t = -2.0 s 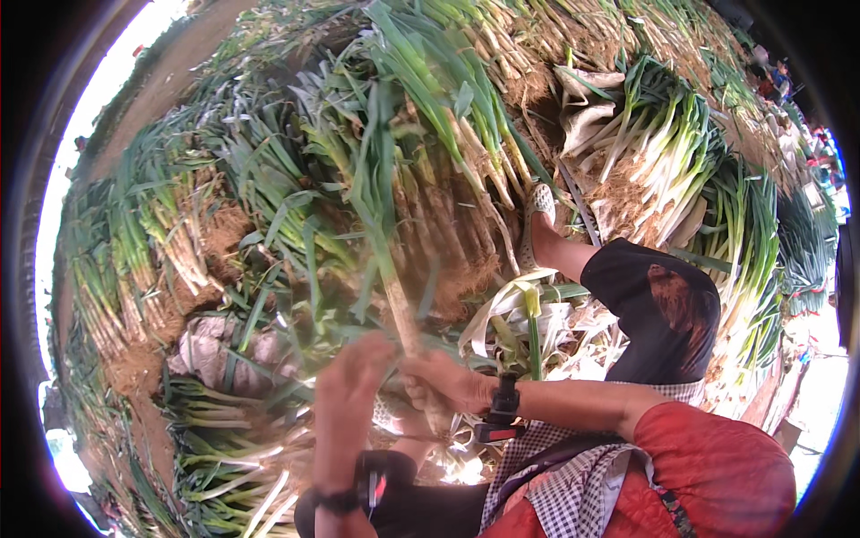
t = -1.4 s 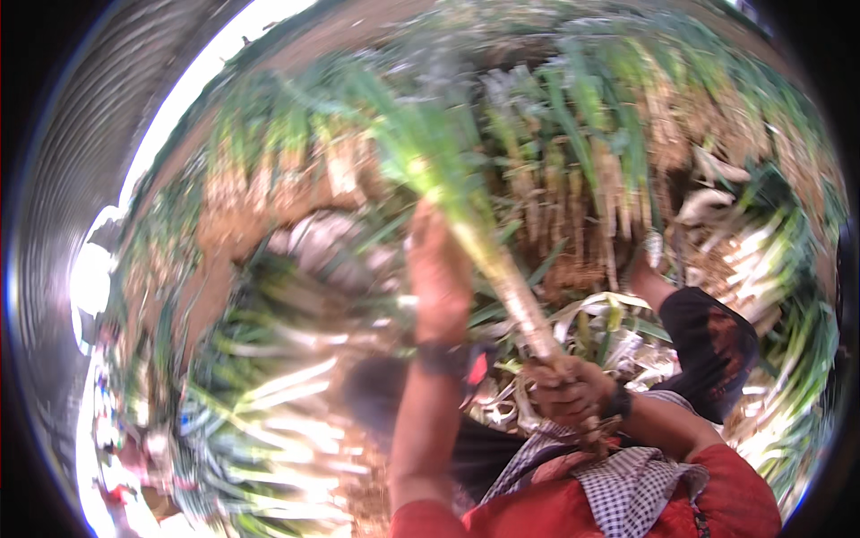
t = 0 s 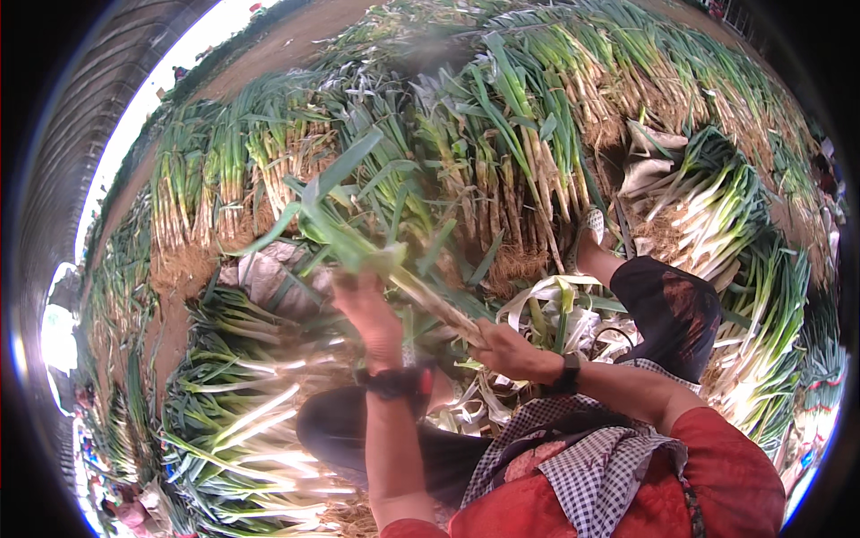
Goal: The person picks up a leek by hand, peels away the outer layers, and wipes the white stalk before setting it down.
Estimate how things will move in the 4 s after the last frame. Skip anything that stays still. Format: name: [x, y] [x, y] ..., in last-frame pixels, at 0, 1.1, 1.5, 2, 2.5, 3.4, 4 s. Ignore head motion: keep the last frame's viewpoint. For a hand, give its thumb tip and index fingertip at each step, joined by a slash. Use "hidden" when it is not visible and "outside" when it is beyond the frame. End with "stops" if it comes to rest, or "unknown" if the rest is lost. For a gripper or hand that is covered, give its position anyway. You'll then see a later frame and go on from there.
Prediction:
long leek with drooping leaves: [386, 266] [387, 209] [377, 209] [361, 204] [355, 221] [383, 220] [390, 210]
left hand: [371, 263]/[363, 262] [407, 256]/[412, 256] [408, 260]/[413, 253] [394, 259]/[391, 246] [373, 261]/[393, 243] [423, 285]/[402, 276] [442, 339]/[450, 327]
right hand: [474, 362]/[478, 346] [470, 344]/[469, 335] [476, 338]/[477, 329] [473, 362]/[465, 351] [483, 386]/[480, 390] [480, 365]/[489, 377] [476, 338]/[472, 340]

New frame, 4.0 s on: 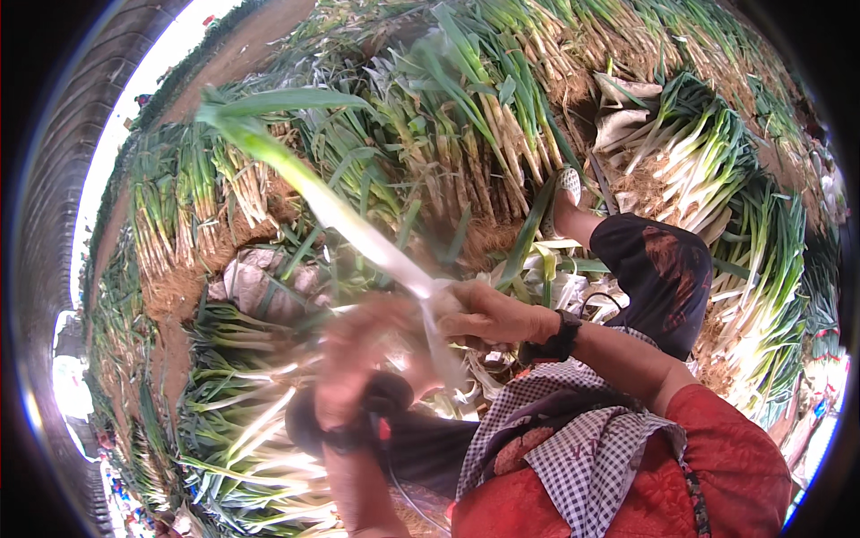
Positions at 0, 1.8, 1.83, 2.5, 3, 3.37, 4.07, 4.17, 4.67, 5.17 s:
long leek with drooping leaves: [329, 208] [273, 265] [268, 271] [286, 225] [309, 222] [308, 219] outside outside hidden hidden
left hand: [396, 332]/[407, 317] [231, 259]/[281, 247] [236, 257]/[280, 244] [305, 237]/[275, 225] [307, 256]/[306, 226] [312, 265]/[323, 236] outside outside [215, 351]/[213, 329] [324, 251]/[337, 245]
right hand: [436, 326]/[437, 326] [474, 320]/[472, 314] [463, 322]/[459, 314] [447, 342]/[433, 327] [370, 258]/[382, 248] [459, 150]/[458, 167] [531, 260]/[531, 258] [541, 259]/[541, 257] [497, 294]/[501, 291] [446, 209]/[453, 207]

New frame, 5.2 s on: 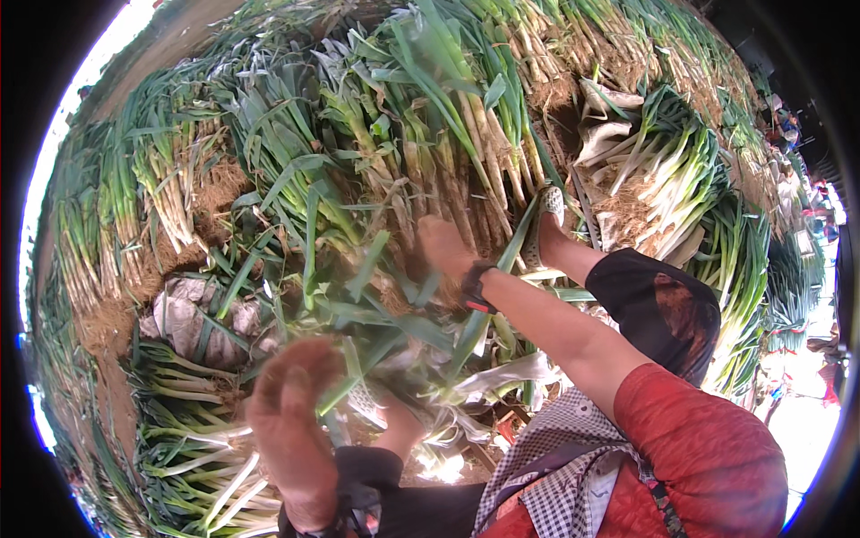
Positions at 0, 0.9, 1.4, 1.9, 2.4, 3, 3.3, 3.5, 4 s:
leek with short ragged leaves: [410, 202] [423, 244] [414, 267] [388, 251] [361, 233] [317, 239] [337, 289] [321, 313] [342, 231]
left hand: [294, 370]/[306, 347] [369, 327]/[378, 316] [358, 276]/[362, 254] [317, 269]/[287, 230] [320, 267]/[281, 229] [310, 305]/[280, 274] [332, 325]/[329, 231] [327, 350]/[319, 256] [435, 309]/[373, 282]
right hand: [413, 237]/[420, 234] [438, 368]/[438, 374] [479, 415]/[482, 421] [468, 430]/[447, 417] [464, 384]/[453, 371] [479, 377]/[484, 359] [488, 422]/[483, 421] [496, 425]/[487, 426] [487, 387]/[484, 371]

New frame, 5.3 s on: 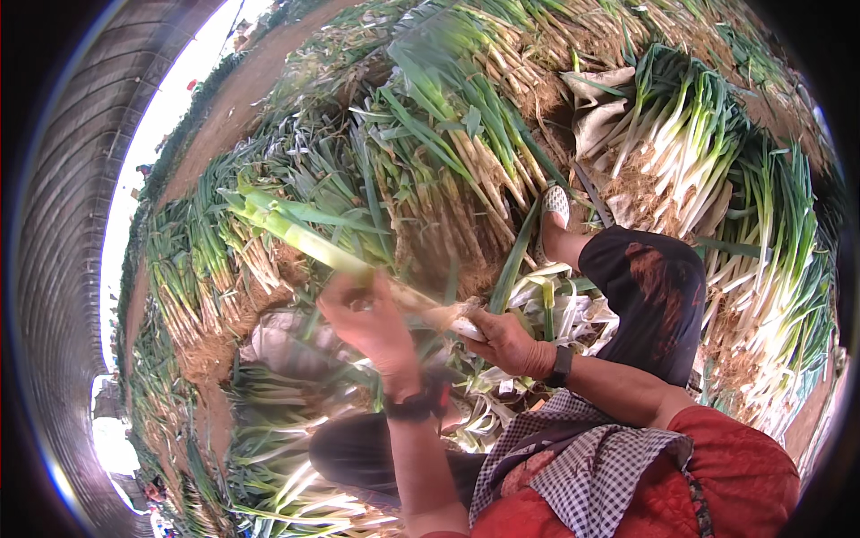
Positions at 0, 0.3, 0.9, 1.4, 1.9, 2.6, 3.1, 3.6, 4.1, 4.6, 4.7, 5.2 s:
leek with short ragged leaves: [349, 264] [352, 267] [375, 271] [335, 271] [340, 269] [340, 301] [359, 265] [374, 235] [338, 345] [327, 333] [348, 328] [374, 334]
left hand: [370, 274]/[362, 283] [374, 282]/[367, 289] [492, 356]/[495, 352] [368, 292]/[368, 300] [437, 377]/[433, 366] [336, 321]/[372, 292] [363, 295]/[394, 276] [448, 319]/[450, 324] [272, 329]/[310, 315] [330, 327]/[350, 311] [338, 329]/[363, 317] [350, 335]/[403, 345]
right hand: [467, 343]/[462, 318] [470, 346]/[464, 321] [463, 343]/[459, 322] [465, 346]/[462, 327] [469, 344]/[462, 322] [469, 385]/[462, 399] [471, 379]/[460, 371] [470, 355]/[468, 349] [483, 399]/[489, 387] [294, 324]/[301, 310] [302, 292]/[303, 290] [356, 281]/[352, 281]

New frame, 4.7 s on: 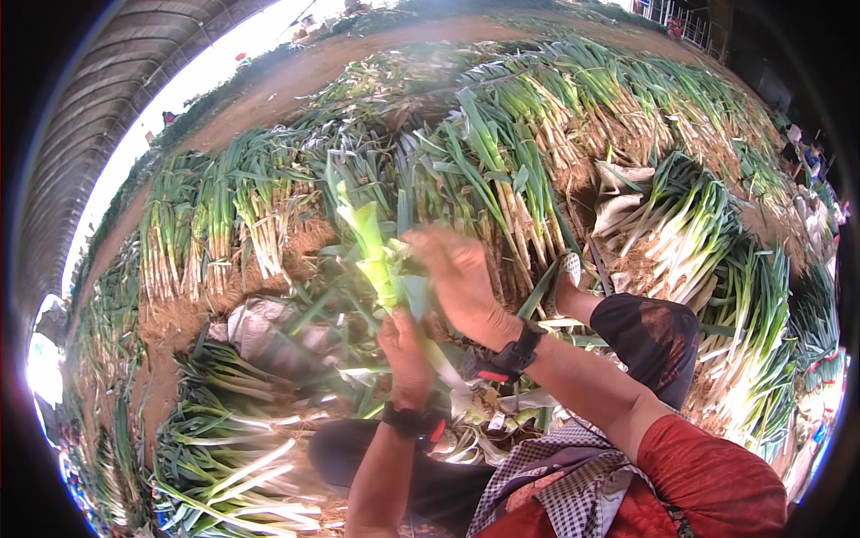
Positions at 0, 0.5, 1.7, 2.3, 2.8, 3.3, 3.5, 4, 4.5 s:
leek with short ragged leaves: [400, 312] [438, 318] [343, 334] [354, 316] [331, 349] [279, 347] [286, 332] [241, 456] hidden
left hand: [393, 309]/[415, 306] [405, 317]/[448, 343] [233, 315]/[282, 302] [296, 283]/[326, 268] [230, 310]/[255, 293] [225, 329]/[238, 328] [263, 317]/[271, 311] [175, 470]/[178, 455] [201, 496]/[197, 491]
right hand: [408, 247]/[400, 248] [452, 258]/[444, 259] [463, 328]/[467, 331] [423, 366]/[406, 373] [512, 397]/[504, 404] [506, 336]/[500, 320] [405, 373]/[398, 348] [544, 369]/[549, 364] [523, 379]/[528, 376]

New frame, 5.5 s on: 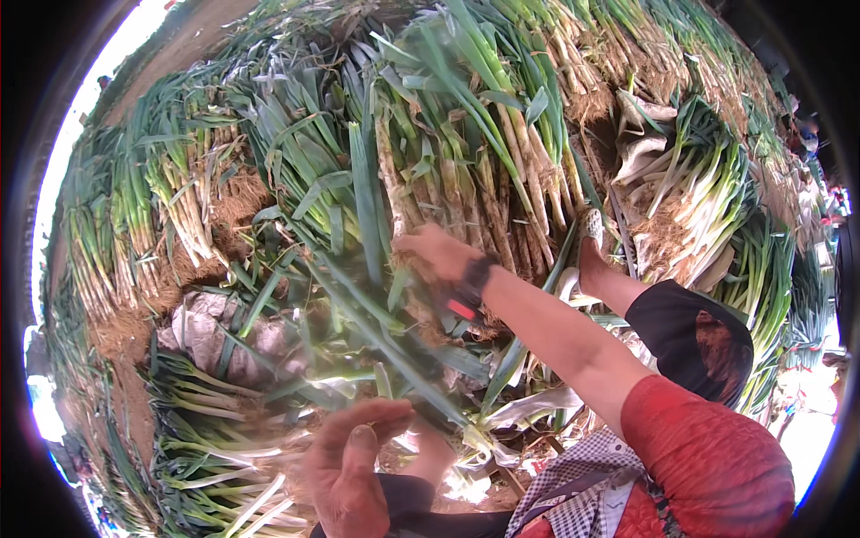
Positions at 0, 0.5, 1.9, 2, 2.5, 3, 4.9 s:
thick leek with fanned leaves: [387, 168] [424, 285] [290, 461] [294, 445] [267, 442] [268, 408] [204, 460]
left hand: [368, 427]/[384, 404] [379, 372]/[390, 354] [221, 518]/[243, 440] [221, 522]/[251, 436] [211, 470]/[237, 401] [259, 489]/[282, 413] [241, 537]/[212, 436]
right hand: [398, 249]/[406, 255] [475, 413]/[481, 417] [442, 381]/[433, 396] [479, 362]/[472, 370] [589, 371]/[584, 359] [466, 450]/[476, 433] [491, 370]/[492, 370]

